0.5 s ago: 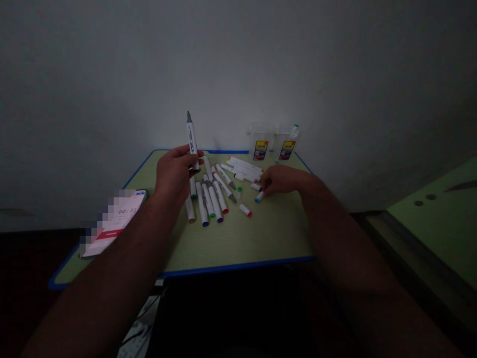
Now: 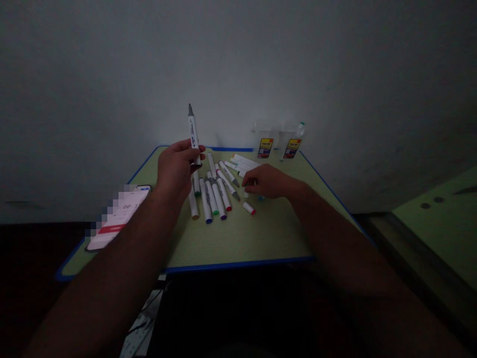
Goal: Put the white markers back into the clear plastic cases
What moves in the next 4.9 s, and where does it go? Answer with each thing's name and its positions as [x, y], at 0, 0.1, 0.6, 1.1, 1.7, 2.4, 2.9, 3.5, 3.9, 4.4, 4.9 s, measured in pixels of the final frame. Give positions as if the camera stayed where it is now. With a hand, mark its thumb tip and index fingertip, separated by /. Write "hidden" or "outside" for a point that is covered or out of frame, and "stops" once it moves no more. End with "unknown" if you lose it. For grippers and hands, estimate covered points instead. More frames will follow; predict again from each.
white marker with black end: [195, 135] [194, 136] [194, 135] [192, 133] [186, 133] [193, 138] [197, 138] [198, 138] [199, 137] [203, 141] [208, 147]
white cap with pink end: [249, 208] [249, 208] [249, 208] [248, 203] [247, 200] stops
white cap with green end: [246, 193] [250, 192] [254, 199] hidden hidden [254, 192] stops
left hand: [203, 152]/[200, 143] [202, 152]/[199, 143] [202, 152]/[198, 141] [199, 151]/[196, 140] [195, 149]/[192, 140] [198, 151]/[198, 145] [200, 152]/[201, 148] [201, 152]/[201, 148] [201, 153]/[201, 149] [205, 154]/[206, 151] [212, 157]/[212, 153]
right hand: [248, 189]/[243, 188] [251, 186]/[250, 188] [254, 195]/[256, 195] [256, 203]/[258, 201] [252, 201]/[253, 196] [258, 166]/[256, 168] [259, 169]/[257, 169] [251, 176]/[247, 177] [249, 177]/[245, 177] [244, 181]/[240, 177] [248, 175]/[241, 164]

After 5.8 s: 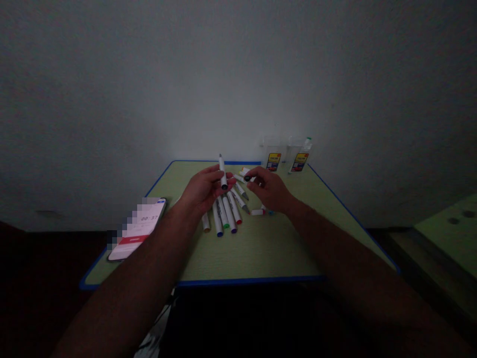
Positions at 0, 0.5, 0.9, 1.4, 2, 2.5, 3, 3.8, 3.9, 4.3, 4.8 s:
white marker with black end: [223, 173] [228, 168] [231, 169] [234, 170] [236, 173] [236, 175] [236, 176] [238, 177] stops
white cap with black end: [250, 179] [260, 166] [263, 165] [265, 164] [264, 163] [258, 168] [255, 170] stops
left hand: [226, 175]/[226, 167] [230, 180]/[228, 169] [231, 180]/[229, 172] [232, 181]/[231, 173] [232, 180]/[231, 174] [232, 181]/[231, 175] [233, 182]/[233, 176] [233, 181]/[235, 176] [233, 181]/[236, 177] stops
right hand: [248, 184]/[246, 179] [260, 169]/[258, 159] [261, 164]/[266, 161] [267, 158]/[269, 164] [267, 165]/[269, 158] [260, 167]/[261, 164] [258, 169]/[259, 167] [257, 171]/[259, 169] stops

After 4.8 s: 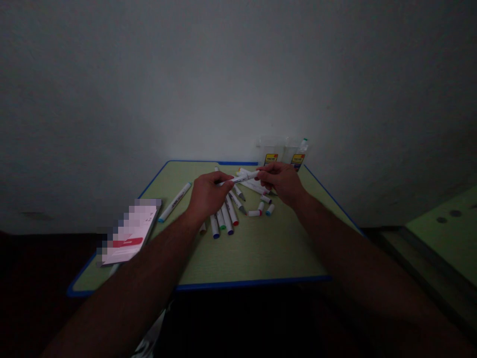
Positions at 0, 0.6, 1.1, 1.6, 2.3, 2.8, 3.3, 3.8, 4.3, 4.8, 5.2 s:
white marker with black end: [238, 179] [245, 174] [287, 144] [270, 157] [243, 158] [243, 157] [242, 157] [240, 155] [232, 152] [239, 154] [249, 159]
white cap with black end: [253, 174] [260, 167] hidden hidden hidden hidden hidden hidden hidden hidden hidden
white marker with teal ends: [303, 148] [303, 148] [303, 148] [303, 148] [303, 148] [295, 157] [291, 157] [316, 122] [301, 137] [289, 149] [290, 149]
left hand: [232, 183]/[235, 180] [236, 180]/[237, 173] [233, 183]/[231, 168] [233, 183]/[232, 172] [232, 178]/[229, 178] [231, 177]/[229, 177] [230, 176]/[229, 177] [231, 174]/[229, 176] [229, 173]/[229, 178] [234, 174]/[232, 180] [237, 180]/[235, 180]
right hand: [256, 173]/[258, 173] [262, 165]/[263, 164] [313, 139]/[313, 141] [284, 150]/[287, 147] [312, 134]/[307, 133] [307, 138]/[302, 140] [300, 139]/[300, 137] [343, 97]/[343, 96] unknown

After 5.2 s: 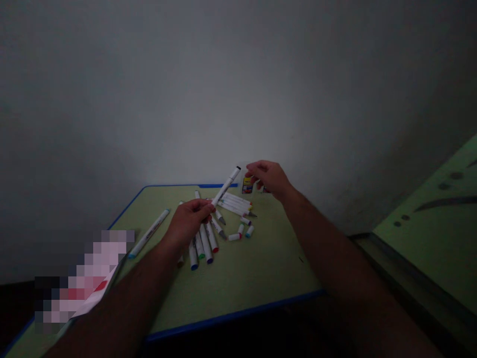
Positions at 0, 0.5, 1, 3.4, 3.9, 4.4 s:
white marker with black end: [226, 186] [269, 156] [277, 165] [268, 172] stops
left hand: [216, 206]/[215, 206] [214, 206]/[212, 198] [214, 208]/[215, 203] [210, 207]/[211, 204] [204, 204]/[208, 203] [199, 206]/[205, 204]
right hand: [247, 167]/[248, 169] [286, 142]/[287, 143] [281, 153]/[283, 151] unknown

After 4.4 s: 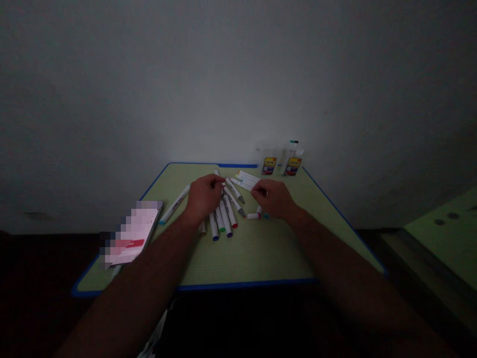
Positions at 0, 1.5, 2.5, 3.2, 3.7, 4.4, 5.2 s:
white marker with pink end: [235, 202] [238, 187] [243, 184] [236, 194] [225, 183] stops
white cap with pink end: [253, 216] [253, 216] [253, 216] [253, 216] [253, 216] [250, 197] [258, 182]
left hand: [220, 183]/[225, 182] [226, 187]/[230, 174] [239, 188]/[236, 175] [240, 189]/[237, 191] [229, 185]/[228, 178] [231, 186]/[229, 180] [229, 186]/[231, 182]
right hand: [254, 191]/[253, 195] [247, 198]/[247, 190] [252, 190]/[248, 185] [250, 189]/[247, 188] [252, 214]/[248, 208] [248, 200]/[247, 197] [260, 181]/[257, 176]

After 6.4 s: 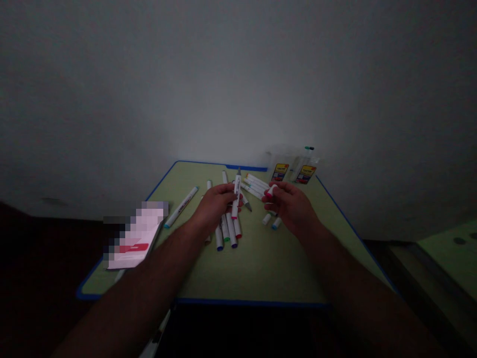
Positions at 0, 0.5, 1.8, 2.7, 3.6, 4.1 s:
white marker with pink end: [236, 195] [235, 195] [238, 190] [243, 190] [249, 194] [246, 197]
white cap with pink end: [271, 191] [266, 190] [276, 184] [276, 188] stops
left hand: [240, 196]/[242, 191] [239, 194]/[241, 190] [236, 198]/[241, 190] [240, 199]/[244, 190] [244, 200]/[250, 201] [247, 202]/[250, 193]
right hand: [270, 187]/[271, 185] [267, 186]/[265, 185] [272, 183]/[275, 182] [275, 184]/[278, 183] [285, 176]/[281, 186] [281, 185]/[280, 185]

